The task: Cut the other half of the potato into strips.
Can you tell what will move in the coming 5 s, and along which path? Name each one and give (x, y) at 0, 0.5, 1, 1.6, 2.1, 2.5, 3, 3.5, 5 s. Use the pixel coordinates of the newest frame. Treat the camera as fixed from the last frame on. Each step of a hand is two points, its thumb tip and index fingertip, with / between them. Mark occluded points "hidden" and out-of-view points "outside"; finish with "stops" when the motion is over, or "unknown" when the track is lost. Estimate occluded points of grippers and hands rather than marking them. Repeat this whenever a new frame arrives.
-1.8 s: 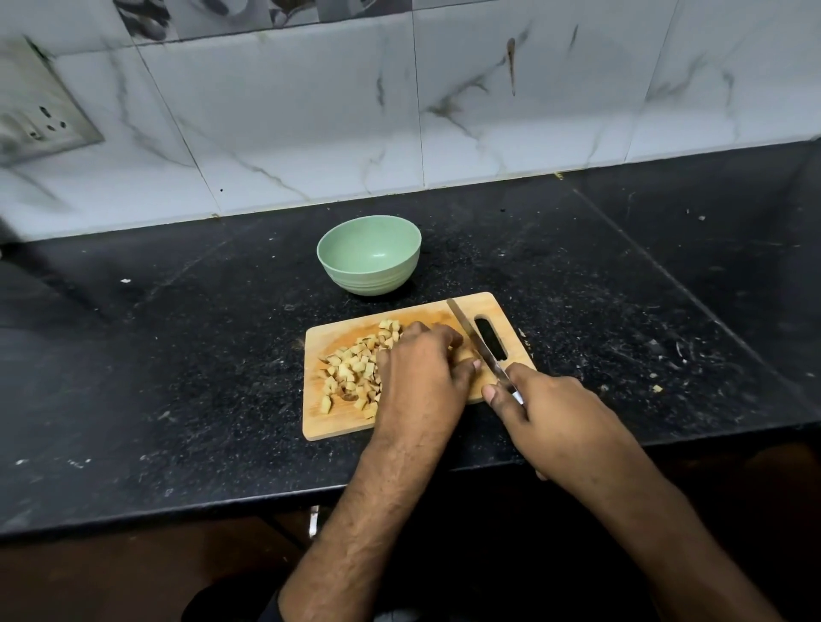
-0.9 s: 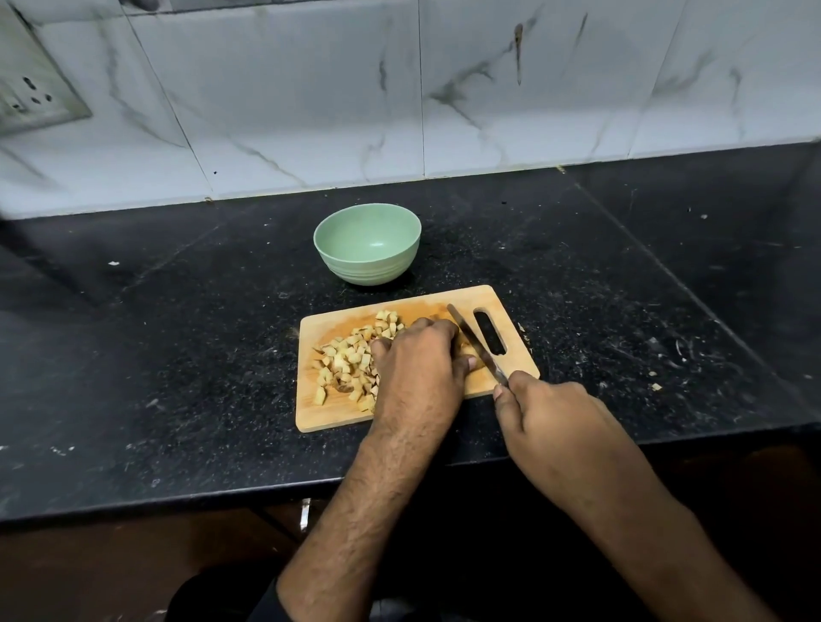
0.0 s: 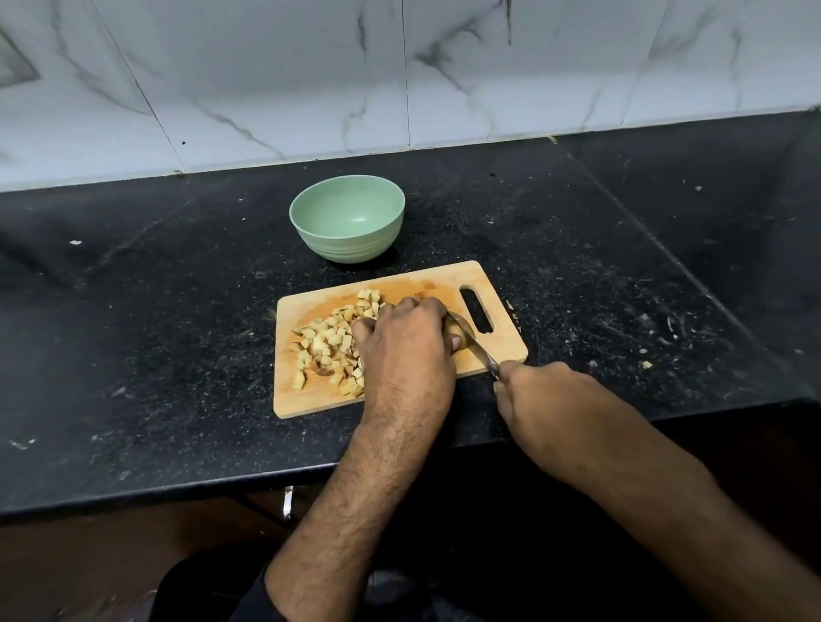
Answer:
steel kitchen knife: (481, 354) (507, 390) (476, 354) (464, 340) (489, 374) (514, 375) (475, 359) (458, 339) (507, 371)
left hand: (459, 325)/(447, 308) (459, 329)/(444, 307) (458, 327)/(446, 319) (452, 325)/(446, 319) (453, 327)/(447, 320) (454, 325)/(446, 320) (452, 326)/(444, 325) (443, 322)/(439, 326) (466, 331)/(445, 296)
right hand: (494, 373)/(499, 382) (526, 415)/(542, 445) (485, 378)/(495, 391) (488, 370)/(485, 365) (507, 407)/(516, 414) (520, 402)/(547, 431) (482, 382)/(496, 385) (481, 365)/(481, 363) (520, 394)/(552, 431)

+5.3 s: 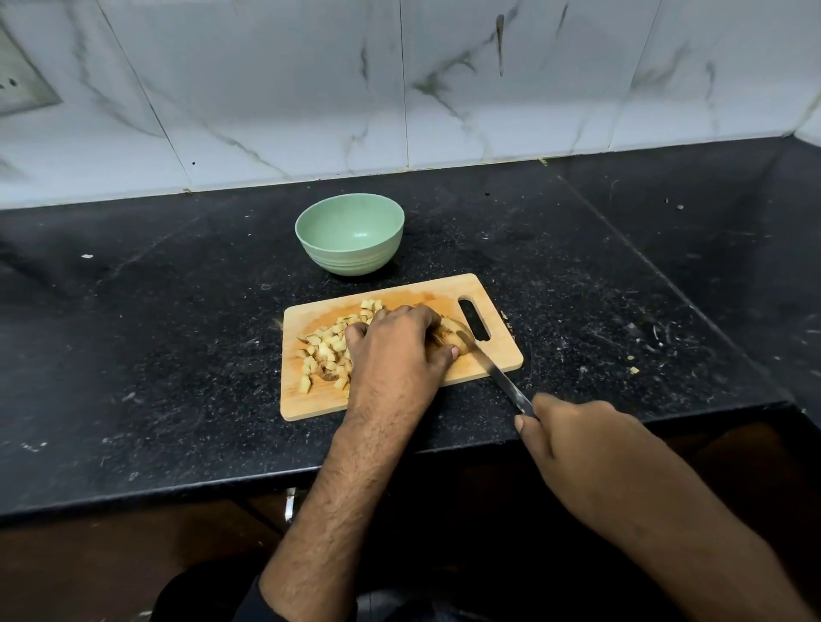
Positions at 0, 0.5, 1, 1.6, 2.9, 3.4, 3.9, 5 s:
steel kitchen knife: (503, 381) (486, 392) (477, 384) (485, 380) (483, 359) (486, 367) (481, 380) (466, 382)
potato half: (449, 336) (443, 338) (440, 338) (437, 338) (439, 336) (439, 333) (434, 336) (424, 344)
left hand: (459, 339)/(438, 311) (451, 342)/(432, 309) (447, 345)/(427, 302) (443, 344)/(429, 313) (408, 286)/(416, 264) (452, 332)/(441, 297) (460, 351)/(433, 317) (440, 355)/(424, 320)
right hand: (515, 401)/(535, 426) (494, 409)/(527, 442) (484, 401)/(519, 440) (498, 396)/(529, 435) (490, 381)/(522, 417) (497, 384)/(523, 423) (492, 401)/(508, 444) (477, 395)/(498, 431)

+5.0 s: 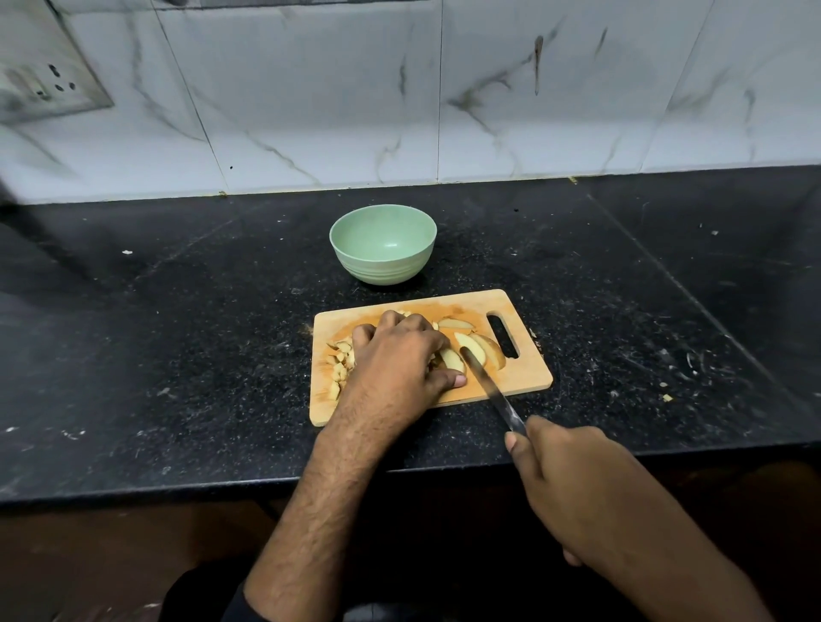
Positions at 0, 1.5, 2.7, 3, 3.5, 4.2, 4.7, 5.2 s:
steel kitchen knife: (499, 400) (500, 418) (464, 376) (494, 419) (514, 411) (513, 413) (488, 396) (480, 394)
left hand: (469, 370)/(453, 334) (462, 365)/(449, 342) (454, 362)/(442, 343) (453, 363)/(440, 346) (448, 359)/(465, 343) (468, 361)/(454, 350) (456, 363)/(441, 347) (448, 366)/(442, 358)
right hand: (509, 414)/(530, 452) (513, 447)/(526, 474) (487, 405)/(483, 405) (511, 449)/(521, 474) (530, 432)/(553, 474) (523, 433)/(550, 475) (493, 413)/(520, 448) (495, 412)/(505, 433)

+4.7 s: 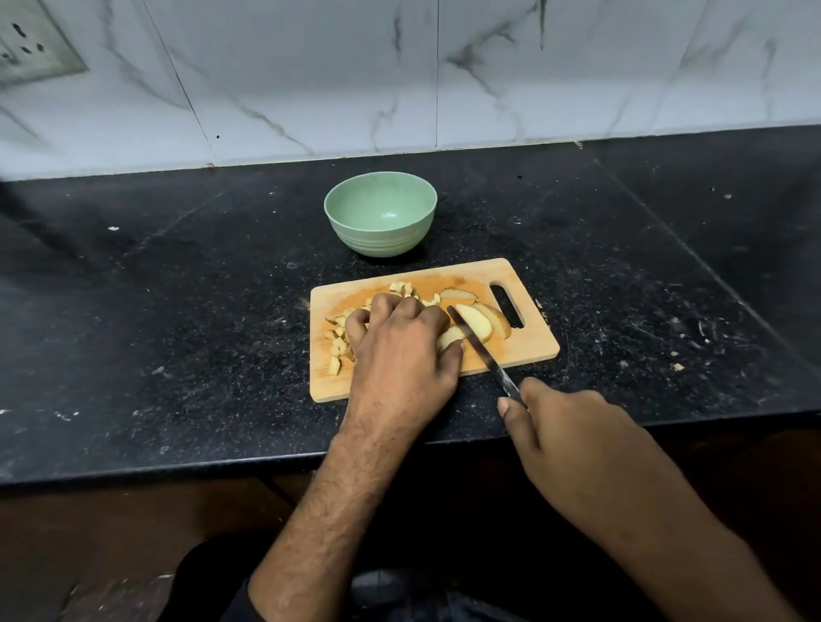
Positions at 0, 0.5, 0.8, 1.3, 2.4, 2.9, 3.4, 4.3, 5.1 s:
steel kitchen knife: (495, 368) (486, 366) (482, 359) (507, 372) (497, 390) (467, 375) (488, 394) (500, 365) (486, 372)
potato half: (452, 336) (446, 334) (446, 336) (447, 337) (440, 337) (428, 339) (429, 337) (470, 318) (470, 318)
left hand: (460, 335)/(444, 319) (451, 339)/(445, 330) (451, 338)/(444, 325) (456, 342)/(437, 324) (444, 343)/(433, 328) (435, 343)/(429, 330) (433, 336)/(423, 322) (435, 312)/(428, 317) (449, 324)/(438, 306)
right hand: (500, 385)/(529, 420) (502, 384)/(513, 406) (501, 379)/(505, 393) (519, 396)/(547, 432) (516, 411)/(536, 443) (481, 397)/(492, 418) (504, 418)/(522, 448) (515, 384)/(539, 425) (495, 392)/(524, 431)

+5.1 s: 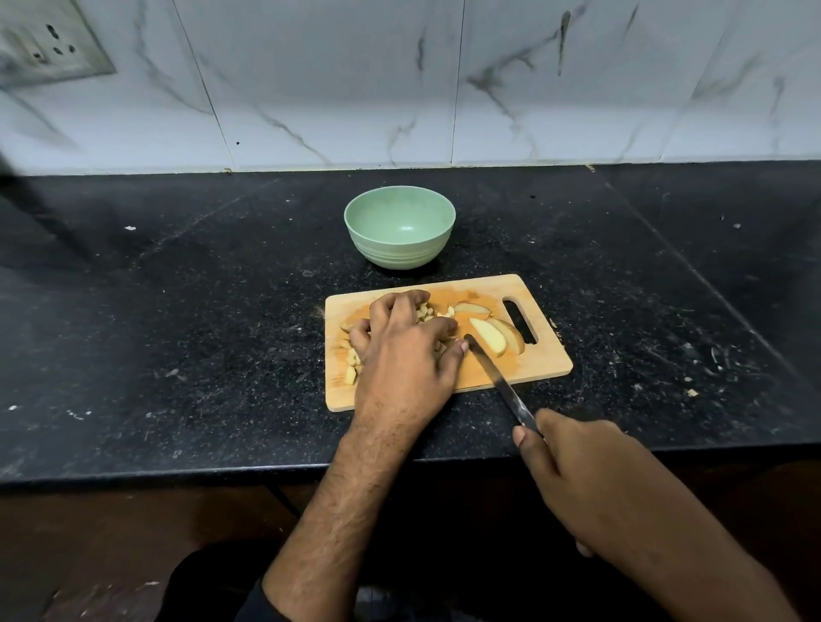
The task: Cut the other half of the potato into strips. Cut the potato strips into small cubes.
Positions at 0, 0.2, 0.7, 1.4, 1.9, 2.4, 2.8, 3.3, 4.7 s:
steel kitchen knife: (505, 390) (506, 386) (511, 383) (522, 372) (540, 371) (539, 375) (536, 382) (516, 365) (549, 387)
left hand: (466, 340)/(455, 321) (449, 330)/(445, 310) (436, 329)/(437, 320) (467, 337)/(447, 308) (511, 342)/(484, 320) (514, 346)/(486, 316) (506, 351)/(488, 317) (500, 351)/(479, 311) (500, 350)/(477, 322)
right hand: (515, 411)/(543, 451) (519, 407)/(542, 446) (523, 404)/(547, 445) (536, 398)/(556, 438) (553, 393)/(576, 430) (550, 397)/(578, 435) (548, 401)/(579, 441) (524, 383)/(548, 415) (568, 414)/(593, 457)

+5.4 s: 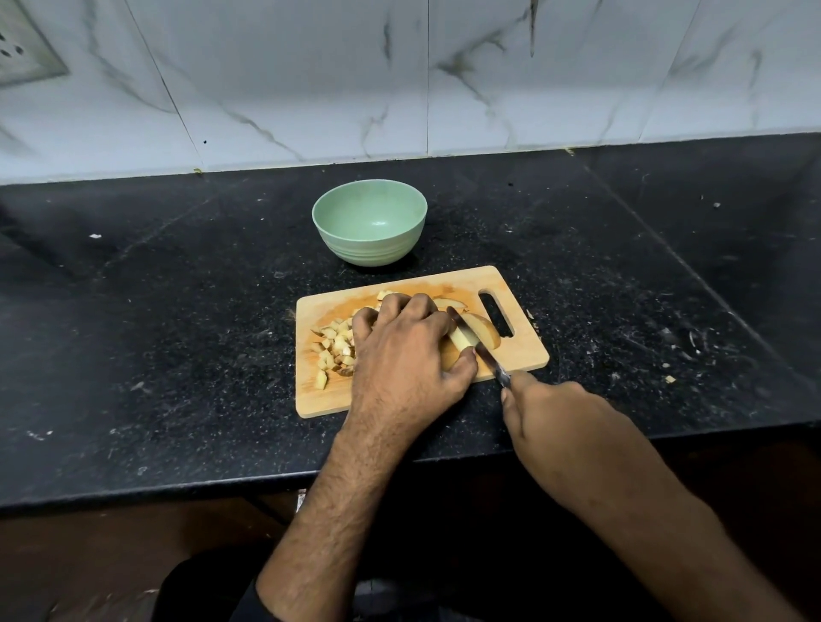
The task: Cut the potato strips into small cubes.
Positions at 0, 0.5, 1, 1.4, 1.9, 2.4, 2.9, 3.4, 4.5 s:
steel kitchen knife: (486, 355) (510, 387) (524, 378) (526, 375) (520, 384) (501, 375) (482, 359) (502, 390) (482, 382)
left hand: (475, 345)/(452, 322) (474, 342)/(449, 327) (483, 346)/(449, 326) (455, 338)/(481, 316) (467, 338)/(456, 324) (464, 334)/(458, 318) (462, 331)/(456, 316) (459, 335)/(451, 326) (448, 334)/(440, 320)
right hand: (500, 379)/(504, 390) (528, 412)/(541, 436) (542, 407)/(573, 444) (546, 404)/(575, 441) (532, 407)/(567, 446) (507, 394)/(531, 428) (495, 377)/(494, 391) (524, 415)/(530, 445) (501, 408)/(513, 440)

